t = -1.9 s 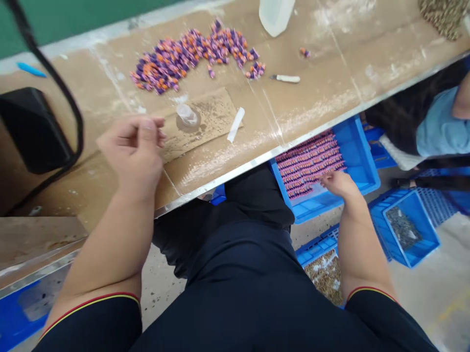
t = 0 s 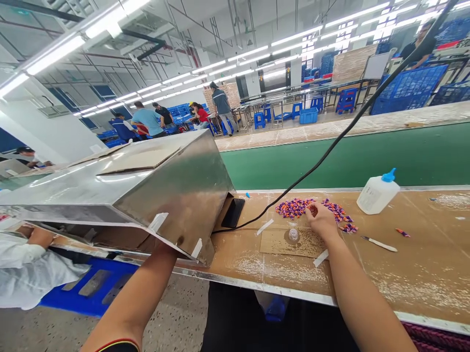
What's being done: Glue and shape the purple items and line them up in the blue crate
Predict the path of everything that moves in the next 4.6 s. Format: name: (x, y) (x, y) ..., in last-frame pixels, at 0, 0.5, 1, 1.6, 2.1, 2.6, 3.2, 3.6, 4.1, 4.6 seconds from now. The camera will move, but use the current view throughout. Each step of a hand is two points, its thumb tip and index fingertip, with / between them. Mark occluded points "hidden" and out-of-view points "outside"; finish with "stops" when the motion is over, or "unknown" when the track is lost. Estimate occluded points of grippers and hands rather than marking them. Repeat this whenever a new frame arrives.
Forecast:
small purple and orange item: hidden (307, 209) (304, 214) (297, 228) (295, 230) (291, 225) (291, 222) (286, 221) stops
right hand: (305, 209)/(306, 211) (304, 210)/(307, 211) (300, 216)/(302, 216) (300, 229)/(297, 230) (297, 231)/(294, 232) (290, 223)/(292, 224) (291, 223)/(293, 222) (287, 223)/(287, 222) stops

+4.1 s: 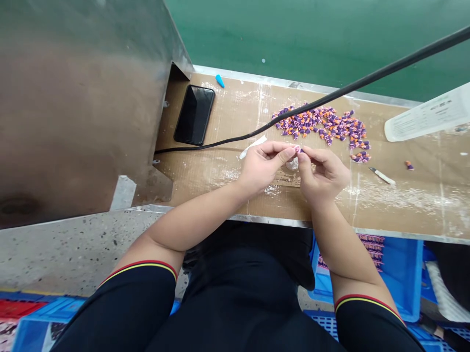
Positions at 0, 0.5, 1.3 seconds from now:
small purple and orange item: (298, 150) (299, 151) (318, 172)
right hand: (298, 155)/(295, 151) (295, 155)/(296, 153) (318, 175)/(314, 173)

